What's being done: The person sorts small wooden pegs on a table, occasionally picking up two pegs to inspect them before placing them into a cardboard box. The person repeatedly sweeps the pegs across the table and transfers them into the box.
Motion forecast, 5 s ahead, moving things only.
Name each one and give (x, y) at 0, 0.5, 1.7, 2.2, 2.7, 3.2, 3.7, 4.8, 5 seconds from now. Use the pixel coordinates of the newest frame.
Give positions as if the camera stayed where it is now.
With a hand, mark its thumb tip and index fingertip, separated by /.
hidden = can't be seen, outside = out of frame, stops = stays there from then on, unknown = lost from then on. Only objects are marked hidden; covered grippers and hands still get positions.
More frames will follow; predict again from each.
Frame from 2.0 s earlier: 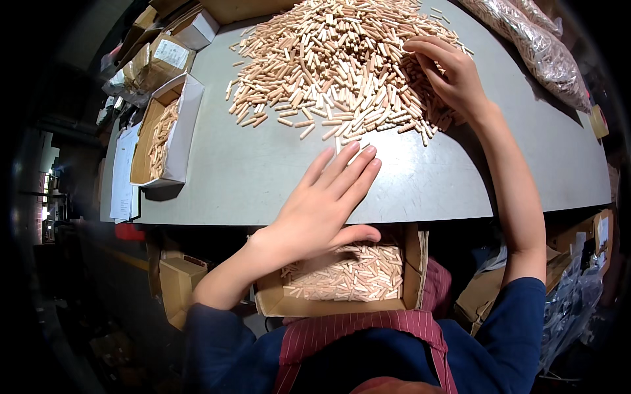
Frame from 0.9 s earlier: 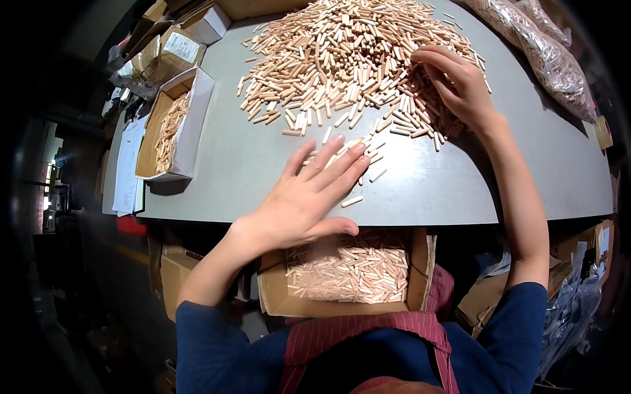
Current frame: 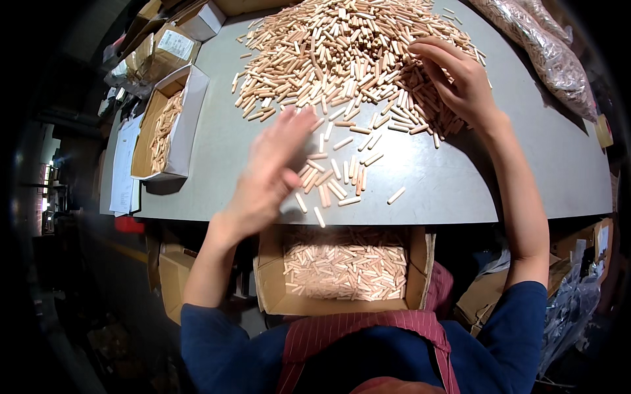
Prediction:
bunch of wooden pegs: (335, 175) (335, 175) (352, 176) (346, 179) (346, 179) (346, 179) (346, 179) (383, 159) (385, 177)
left hand: (303, 179)/(310, 116) (273, 169)/(284, 145) (349, 174)/(348, 161) (339, 152)/(341, 148) (351, 152)/(356, 145) (178, 114)/(175, 110) (295, 197)/(272, 138) (402, 227)/(431, 171) (389, 233)/(417, 183)

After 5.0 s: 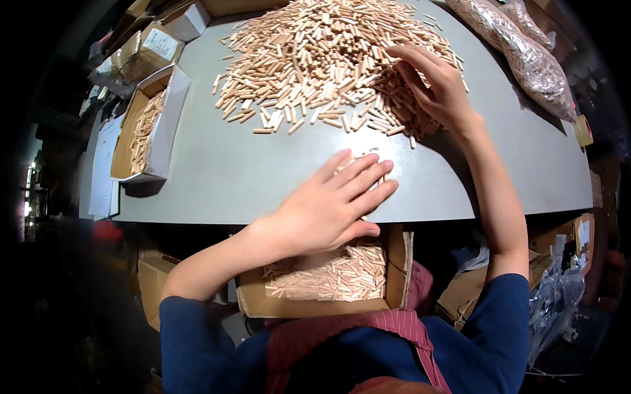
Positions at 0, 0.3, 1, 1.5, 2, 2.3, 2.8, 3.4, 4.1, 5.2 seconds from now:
bunch of wooden pegs: (363, 177) (337, 223) hidden hidden hidden hidden hidden hidden hidden hidden
bunch of wooden pegs: hidden hidden (306, 101) (319, 152) (312, 168) (331, 164) stops
pale wooden peg: hidden hidden hidden hidden hidden hidden (328, 134) (171, 94) hidden hidden
left hand: (367, 232)/(394, 182) (327, 273)/(356, 247) (337, 135)/(327, 84) (336, 209)/(339, 146) (327, 208)/(312, 134) (322, 177)/(315, 139) (322, 150)/(322, 145) (162, 96)/(165, 95) (300, 176)/(292, 178) (311, 169)/(321, 161)
right hand: (400, 67)/(389, 51) (400, 70)/(387, 56) (394, 70)/(383, 50) (395, 72)/(385, 57) (394, 72)/(383, 55) (398, 71)/(384, 53) (398, 72)/(388, 63) (397, 69)/(388, 59) (398, 72)/(388, 65) (397, 73)/(386, 66)

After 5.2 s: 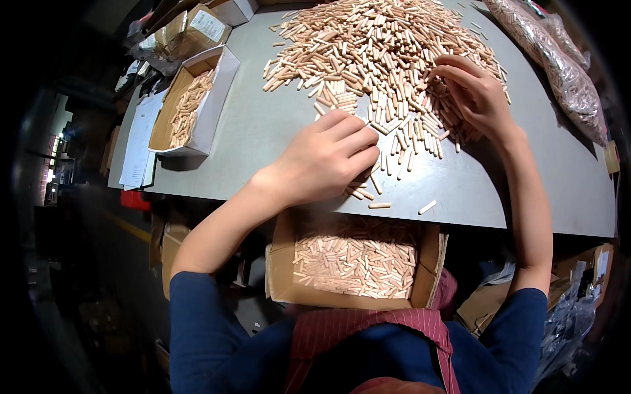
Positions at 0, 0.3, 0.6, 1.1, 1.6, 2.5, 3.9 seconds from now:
bunch of wooden pegs: (377, 167) (377, 167) (377, 167) (350, 167) (363, 174) (378, 164) (397, 161)
left hand: (358, 160)/(369, 154) (255, 72)/(255, 63) (175, 101)/(169, 84) (347, 192)/(337, 133) (297, 164)/(307, 141) (350, 175)/(357, 129) (410, 230)/(432, 171)

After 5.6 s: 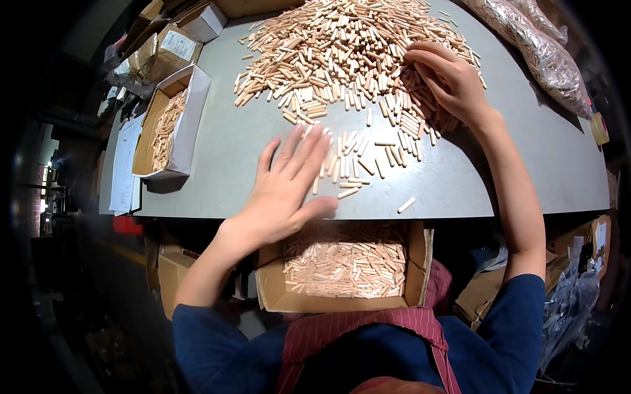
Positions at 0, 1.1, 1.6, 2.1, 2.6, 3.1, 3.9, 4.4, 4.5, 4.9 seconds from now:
bunch of wooden pegs: (347, 160) (352, 166) (355, 168) (362, 175) (363, 182) (386, 167) (390, 198) hidden hidden hidden
bunch of wooden pegs: hidden hidden hidden hidden hidden hidden hidden (361, 110) (358, 127) (349, 149)
left hand: (333, 202)/(324, 138) (309, 168)/(310, 125) (344, 204)/(339, 148) (284, 161)/(277, 132) (338, 219)/(320, 137) (377, 253)/(406, 165) (393, 255)/(421, 186) (409, 170)/(402, 113) (397, 189)/(394, 126) (369, 200)/(380, 147)
right hand: (421, 67)/(408, 55) (420, 63)/(406, 48) (421, 66)/(407, 50) (419, 65)/(406, 50) (419, 65)/(403, 49) (417, 66)/(409, 30) (412, 65)/(403, 45) (415, 66)/(402, 43) (411, 68)/(402, 47) (406, 72)/(399, 52)

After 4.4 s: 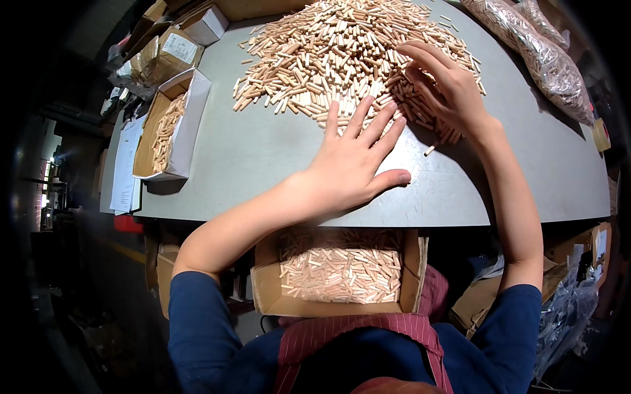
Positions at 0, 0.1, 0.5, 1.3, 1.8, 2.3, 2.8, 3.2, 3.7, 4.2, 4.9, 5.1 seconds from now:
bunch of wooden pegs: (357, 116) (354, 134) (344, 156) (340, 170) stops
light wooden peg: hidden hidden hidden hidden hidden hidden (344, 64) (277, 114) (205, 124) (219, 141) (252, 155) (273, 121)
left hand: (405, 178)/(399, 120) (392, 196)/(391, 133) (364, 207)/(375, 154) (334, 97)/(323, 96) (192, 111)/(192, 99) (379, 88)/(376, 80) (336, 71)/(321, 72) (279, 120)/(271, 116) (210, 130)/(214, 134) (222, 145)/(223, 140) (250, 154)/(247, 149) (256, 131)/(253, 125)
right hand: (413, 72)/(400, 48) (408, 74)/(400, 53) (404, 78)/(397, 58) (415, 72)/(400, 57) (413, 77)/(401, 61) (409, 92)/(400, 81) (422, 70)/(410, 59) (426, 71)/(411, 61) (434, 74)/(419, 63) stops

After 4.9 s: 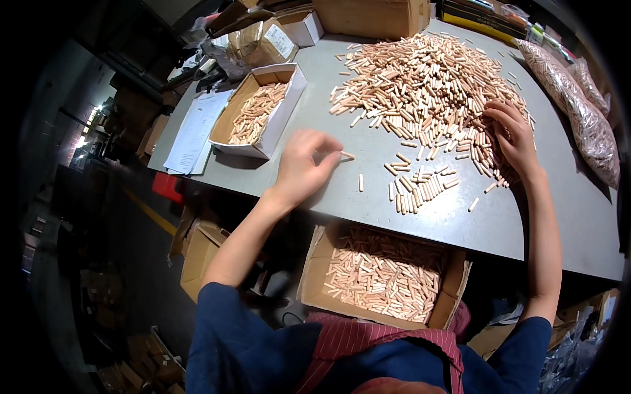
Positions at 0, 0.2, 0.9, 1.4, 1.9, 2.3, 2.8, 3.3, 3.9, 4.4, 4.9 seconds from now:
light wooden peg: (347, 155) (373, 130) stops
brownish wooden peg: hidden hidden hidden hidden (377, 113) (330, 88) (317, 95) (416, 157) (454, 148) stops
left hand: (336, 155)/(334, 149) (344, 137)/(342, 131) (301, 116)/(299, 93) (379, 128)/(379, 124) (375, 114)/(376, 118) (316, 87)/(325, 87) (308, 99)/(319, 95) (409, 147)/(410, 141) (447, 141)/(450, 133) (447, 140)/(444, 133) (445, 144)/(445, 142)
right hand: (498, 124)/(489, 113) (498, 125)/(489, 113) (495, 129)/(481, 112) (492, 125)/(482, 115) (492, 126)/(482, 114) (494, 126)/(485, 116) (492, 125)/(484, 113) (475, 140)/(459, 125) (458, 154)/(458, 151) (458, 148)/(455, 142) (456, 152)/(454, 148)

